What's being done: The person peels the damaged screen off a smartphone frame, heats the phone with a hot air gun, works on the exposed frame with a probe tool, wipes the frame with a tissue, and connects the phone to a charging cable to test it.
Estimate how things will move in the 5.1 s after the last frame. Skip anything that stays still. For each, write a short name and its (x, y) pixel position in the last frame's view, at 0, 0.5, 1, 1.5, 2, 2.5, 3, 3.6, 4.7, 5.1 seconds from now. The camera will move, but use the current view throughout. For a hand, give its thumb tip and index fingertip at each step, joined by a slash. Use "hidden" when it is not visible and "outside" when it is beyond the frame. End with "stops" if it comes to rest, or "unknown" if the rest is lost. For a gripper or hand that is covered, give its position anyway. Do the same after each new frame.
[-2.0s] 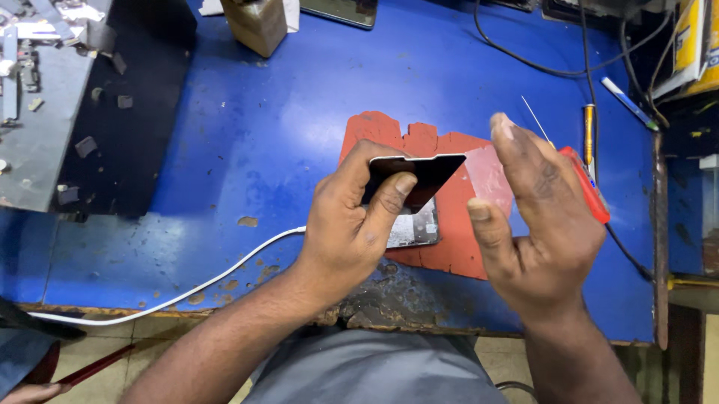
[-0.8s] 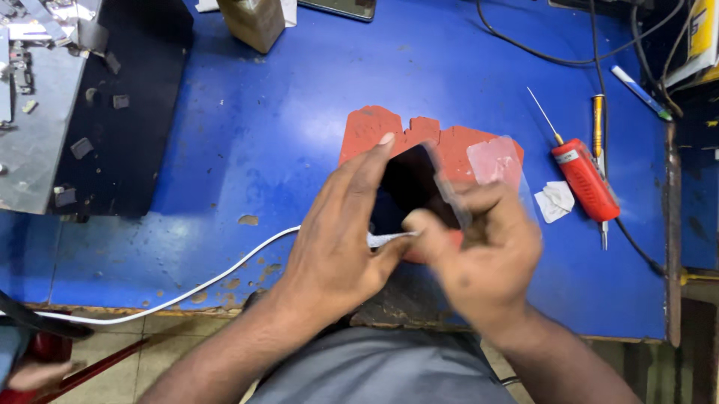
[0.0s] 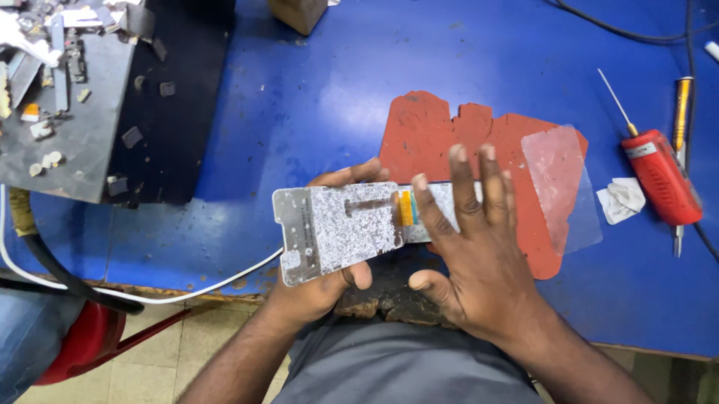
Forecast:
smartphone display panel: (337, 231) (332, 205) (353, 188) (342, 100) (359, 43) (338, 80) (341, 75) (344, 78) (350, 61) (347, 50)
white tissue: (620, 200) (620, 200) (620, 200) (620, 200) (620, 200) (620, 200) (568, 119) (413, 104) (409, 102) (441, 131)
clear plastic sheet: (561, 191) (561, 191) (538, 115) (531, 75) stops
left hand: (365, 283)/(352, 173) (360, 244)/(340, 148) (330, 154)/(368, 165) (355, 105)/(327, 65) (391, 57)/(357, 9) (368, 87)/(340, 41) (364, 91)/(338, 45) (363, 97)/(342, 44) (367, 78)/(346, 29) (368, 71)/(343, 22)
right hand: (408, 279)/(418, 179) (492, 195)/(516, 208) (501, 129)/(506, 123) (567, 73)/(573, 70) (622, 14)/(626, 7) (558, 38)/(576, 24) (548, 72)/(556, 64) (409, 72)/(405, 57) (411, 64)/(391, 60) (424, 63)/(409, 58)

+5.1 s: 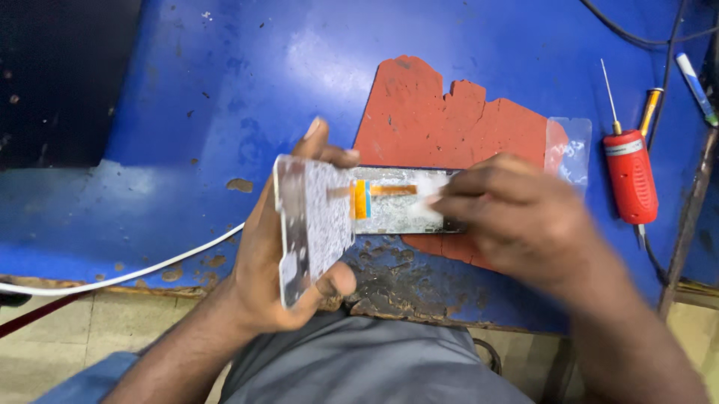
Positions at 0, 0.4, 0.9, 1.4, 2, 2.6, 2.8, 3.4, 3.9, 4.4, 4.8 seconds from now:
smartphone display panel: (315, 222) (338, 220) (331, 231) (369, 282) (404, 299) (406, 285) (397, 297) (360, 278) (364, 254) (407, 203) (391, 132)
white tissue: (425, 204) (418, 222) (417, 231) (336, 249) (367, 244) (411, 171) (446, 155) (514, 145) (557, 176) (556, 123) (556, 123)
left hand: (363, 290)/(308, 139) (381, 287)/(331, 138) (371, 306)/(342, 149) (409, 362)/(382, 198) (447, 375)/(425, 225) (439, 362)/(408, 198) (433, 367)/(393, 204) (401, 359)/(344, 173) (411, 326)/(352, 152) (449, 262)/(401, 109) (374, 122)/(383, 99)
right hand: (455, 211)/(431, 199) (442, 250)/(436, 230) (438, 260)/(432, 234) (404, 336)/(403, 335) (437, 338)/(445, 337) (468, 268)/(471, 235) (531, 224)/(528, 208) (581, 198)/(592, 171) (623, 192)/(637, 187) (651, 183)/(663, 167) (613, 186)/(608, 185)

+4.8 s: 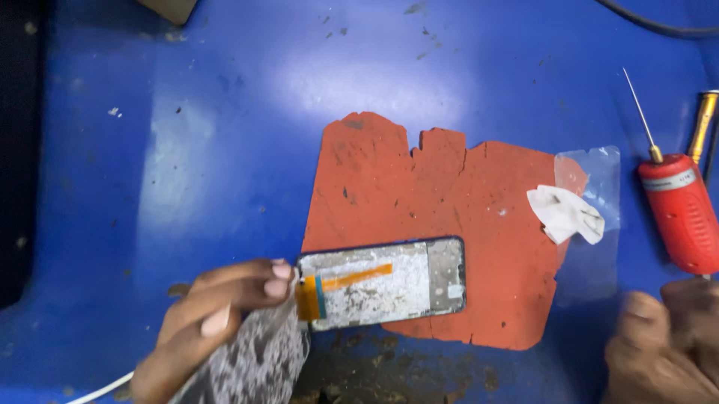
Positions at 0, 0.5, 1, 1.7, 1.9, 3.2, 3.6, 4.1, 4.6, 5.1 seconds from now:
smartphone display panel: (253, 359) (379, 300) (484, 304) (435, 319) (422, 352) (462, 328) (459, 323) (450, 335) (445, 334) (442, 337)
left hand: (226, 346)/(241, 302) (370, 330)/(360, 225) (460, 355)/(497, 268) (403, 351)/(400, 275) (408, 375)/(415, 317) (358, 357)/(354, 352) (354, 350)/(348, 350) (343, 357)/(340, 354) (346, 351)/(338, 352) (334, 355)/(323, 364)
right hand: (653, 314)/(645, 305) (640, 289)/(640, 216) (495, 336)/(522, 265) (465, 350)/(495, 306) (422, 367)/(453, 340) (494, 368)/(546, 329) (491, 363)/(540, 326) (481, 372)/(545, 346) (475, 367)/(532, 349) (474, 369)/(534, 352)

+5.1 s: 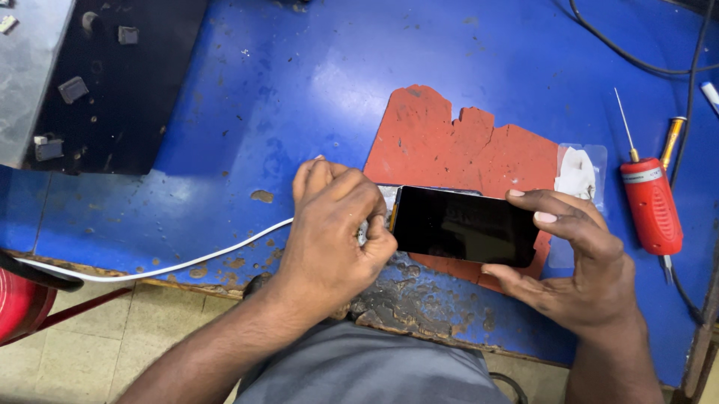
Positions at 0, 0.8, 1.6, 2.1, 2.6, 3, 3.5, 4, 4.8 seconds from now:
smartphone display panel: (464, 226) (432, 215) (418, 216) (412, 221) (427, 227) (401, 232) (365, 240) (371, 220) (414, 252)
smartphone frame body: (388, 198) (388, 198) (403, 204) (403, 214) (424, 244) (406, 271) (355, 276) (358, 241) (411, 258)
left hand: (375, 223)/(368, 223) (242, 175)/(238, 144) (356, 244)/(362, 217) (365, 240)/(365, 206) (418, 241)/(414, 215) (369, 283)/(365, 261) (316, 335)/(319, 292) (285, 322)/(296, 283) (76, 313)/(61, 279)
right hand: (485, 266)/(544, 216) (449, 250)/(475, 181) (441, 257)/(457, 178) (432, 263)/(446, 186) (432, 268)/(451, 221) (466, 318)/(492, 237) (384, 288)/(391, 254) (373, 267)/(394, 230) (392, 262)/(375, 206)

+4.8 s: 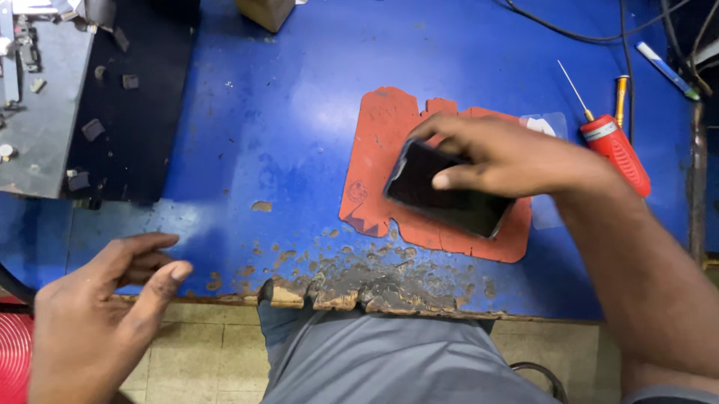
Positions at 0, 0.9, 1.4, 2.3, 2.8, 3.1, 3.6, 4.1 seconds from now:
smartphone display panel: (449, 193) (435, 188) stops
smartphone frame body: (449, 193) (435, 188) stops
white tissue: (540, 127) (540, 127) (567, 112) (457, 88) (447, 77) (434, 110) (459, 85) (453, 87)
left hand: (184, 259)/(164, 235) (412, 208)/(424, 135) (481, 170)/(496, 109) (445, 56)/(437, 58) (431, 35)/(442, 50) (428, 61)/(431, 77) (456, 97)/(432, 10) (432, 63)/(439, 54)
right hand: (439, 184)/(415, 139) (639, 77)/(635, 77) (628, 100)/(617, 94) (516, 84)/(508, 62) (527, 53)/(529, 24) (479, 84)/(463, 41) (501, 77)/(503, 49) (486, 76)/(492, 64)

